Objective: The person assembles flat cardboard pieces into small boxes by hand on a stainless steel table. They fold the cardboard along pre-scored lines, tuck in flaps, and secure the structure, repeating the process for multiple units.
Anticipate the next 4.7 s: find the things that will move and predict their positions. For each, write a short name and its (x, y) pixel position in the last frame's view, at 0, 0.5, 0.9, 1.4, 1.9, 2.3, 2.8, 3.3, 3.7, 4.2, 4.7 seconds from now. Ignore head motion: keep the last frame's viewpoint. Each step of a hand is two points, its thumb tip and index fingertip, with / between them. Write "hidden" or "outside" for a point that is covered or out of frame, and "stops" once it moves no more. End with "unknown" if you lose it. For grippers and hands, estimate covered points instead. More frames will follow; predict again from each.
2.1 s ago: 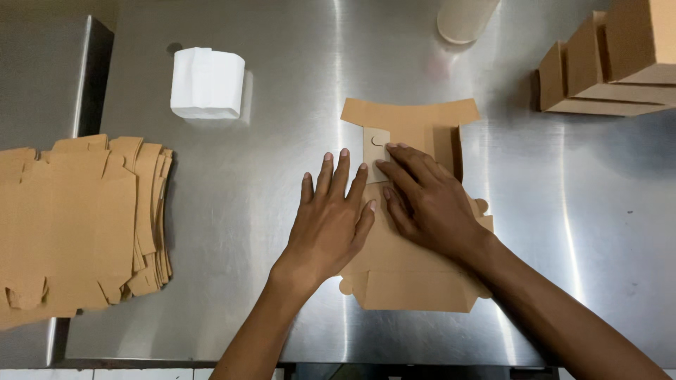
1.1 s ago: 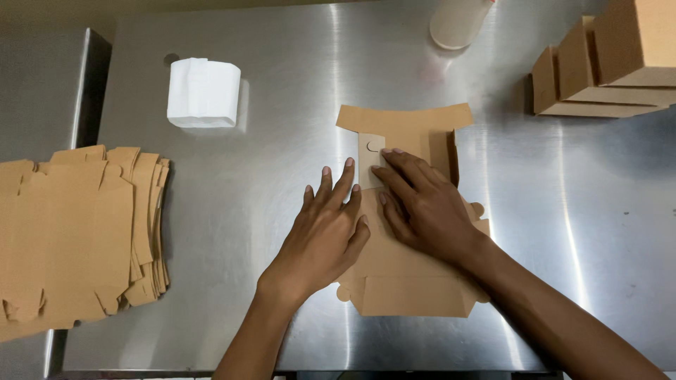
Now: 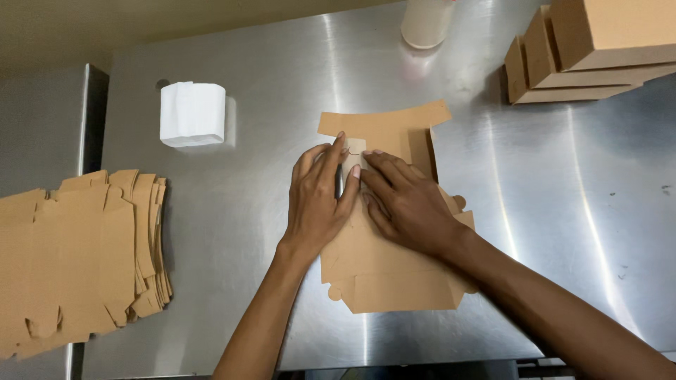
flat brown cardboard box blank: (393, 207) (395, 208) (396, 207) (396, 199) (181, 132) (356, 210) (358, 208) (389, 232) (358, 193) stops
left hand: (356, 170)/(344, 136) (356, 169)/(345, 138) (368, 178)/(339, 135) (339, 171)/(332, 147) (200, 228)/(213, 230) (382, 268)/(398, 265) (395, 164)/(385, 121) (373, 166)/(369, 148) (301, 151)/(274, 126) (308, 198)/(283, 183) (302, 209)/(286, 183)
right hand: (367, 195)/(357, 175) (367, 196)/(357, 175) (387, 187)/(376, 163) (412, 163)/(403, 142) (423, 143)/(408, 130) (478, 90)/(428, 114) (448, 154)/(446, 136) (437, 142)/(429, 131) (472, 110)/(464, 102) (424, 175)/(424, 192) (414, 188)/(403, 185)

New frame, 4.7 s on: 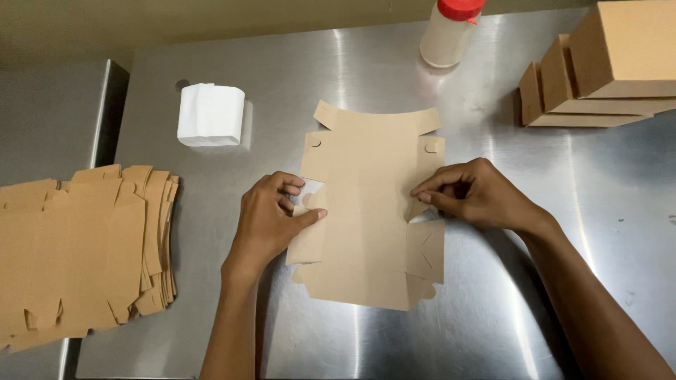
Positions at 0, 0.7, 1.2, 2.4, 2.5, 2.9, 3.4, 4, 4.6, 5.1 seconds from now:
flat brown cardboard box blank: (369, 206) (364, 203) (365, 197) (367, 193) (366, 193) (367, 194) (368, 195) (368, 197) (354, 205) (349, 208)
left hand: (315, 216)/(300, 188) (320, 213)/(312, 188) (330, 201)/(334, 194) (387, 248)/(399, 203) (387, 250)/(399, 202) (386, 255)/(398, 206) (386, 255)/(400, 205) (349, 212)/(362, 196) (324, 205)/(327, 183) (315, 209)/(313, 181)
right hand: (428, 201)/(417, 198) (414, 204)/(411, 194) (403, 200)/(401, 190) (415, 216)/(404, 210) (416, 215)/(404, 211) (413, 216)/(405, 214) (412, 211)/(405, 204) (416, 213)/(407, 199) (395, 218)/(389, 210) (344, 215)/(334, 204)

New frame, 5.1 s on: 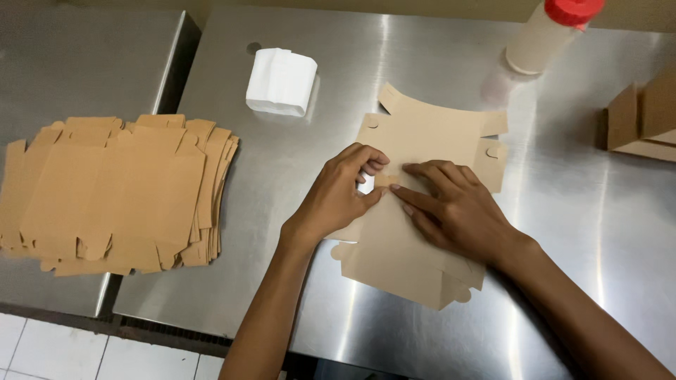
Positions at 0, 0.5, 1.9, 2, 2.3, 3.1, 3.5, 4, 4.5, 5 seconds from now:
flat brown cardboard box blank: (416, 201) (413, 196) (415, 196) (416, 196) (415, 197) (432, 202) (435, 199) (446, 208) (539, 193) (454, 233)
left hand: (379, 195)/(384, 167) (374, 195)/(380, 177) (376, 210)/(376, 198) (378, 210)/(378, 198) (382, 218)/(378, 205) (402, 221)/(402, 206) (473, 243)/(465, 212) (478, 214)/(457, 201) (498, 218)/(467, 212) (387, 216)/(380, 217)
right hand: (409, 207)/(399, 194) (404, 206)/(390, 191) (405, 206)/(392, 193) (405, 205)/(393, 192) (405, 206)/(392, 193) (484, 214)/(476, 215) (470, 217)/(457, 205) (561, 182)/(547, 172) (547, 183)/(537, 177) (506, 212)/(493, 194)

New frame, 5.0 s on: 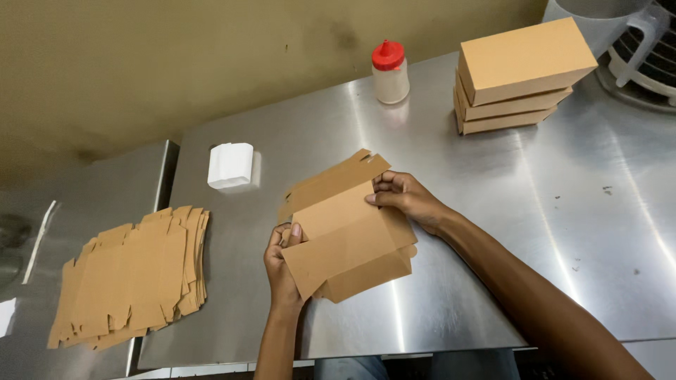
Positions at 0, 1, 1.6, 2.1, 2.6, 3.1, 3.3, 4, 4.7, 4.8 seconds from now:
flat brown cardboard box blank: (346, 227) (357, 217) stops
left hand: (296, 229)/(297, 232) (371, 209)/(371, 199) (366, 208)/(378, 192) (375, 212)/(377, 188) (371, 212)/(382, 191) (378, 217)/(375, 208) (377, 217)/(375, 211) (373, 210)/(371, 210) (368, 208)/(367, 208) (367, 207)/(367, 208)
right hand: (367, 200)/(363, 191) (397, 180)/(395, 176) (386, 187)/(380, 175) (383, 192)/(380, 188) (386, 199)/(383, 193) (387, 195)/(382, 191) (388, 185)/(390, 186) (379, 188)/(399, 185) (383, 197)/(398, 185) (384, 197)/(397, 185)

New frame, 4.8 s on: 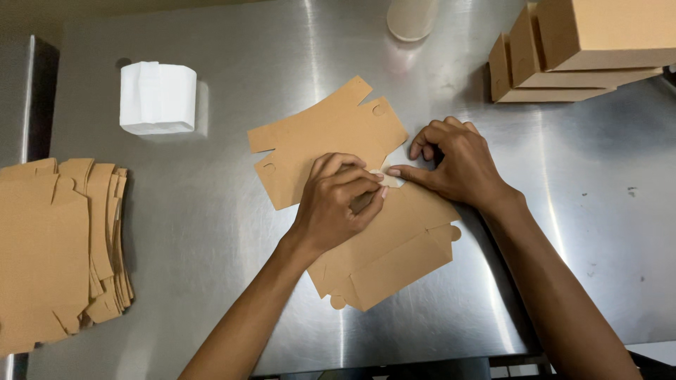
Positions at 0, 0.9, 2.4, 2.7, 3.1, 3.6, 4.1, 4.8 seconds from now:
left hand: (382, 190)/(380, 191) (383, 189)/(381, 189) (383, 187)/(379, 188) (384, 187)/(380, 188) (386, 184)/(381, 185) (291, 247)/(280, 234) (314, 263)/(292, 220) (307, 251)/(304, 230)
right hand: (396, 174)/(417, 160) (398, 184)/(415, 159) (392, 168)/(416, 156) (395, 175)/(415, 157) (394, 184)/(413, 156) (370, 199)/(363, 192) (339, 239)/(322, 231) (336, 252)/(329, 232)

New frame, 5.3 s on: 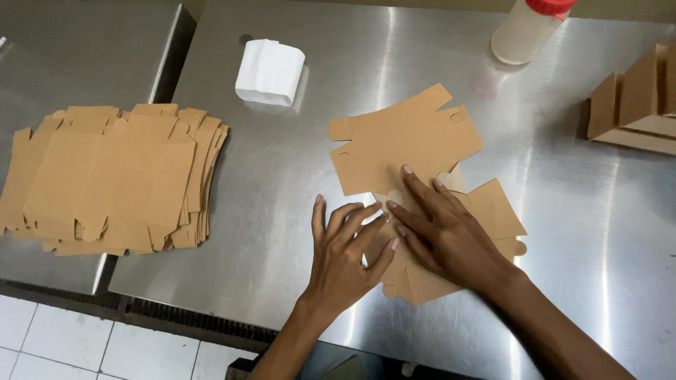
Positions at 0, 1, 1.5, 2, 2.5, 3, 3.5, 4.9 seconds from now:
flat brown cardboard box blank: (421, 195) (423, 196) (425, 195) (423, 195) (423, 194) (424, 197) (422, 198) (414, 207)
left hand: (396, 241)/(387, 219) (398, 233)/(375, 197) (400, 254)/(386, 215) (407, 266)/(388, 220) (411, 246)/(376, 196) (417, 254)/(379, 205) (401, 216)/(370, 182) (374, 225)/(375, 220)
right hand: (402, 228)/(389, 207) (402, 230)/(388, 208) (404, 229)/(391, 207) (402, 228)/(390, 204) (401, 230)/(389, 207) (402, 230)/(389, 207) (460, 180)/(475, 177) (583, 148)/(559, 152)

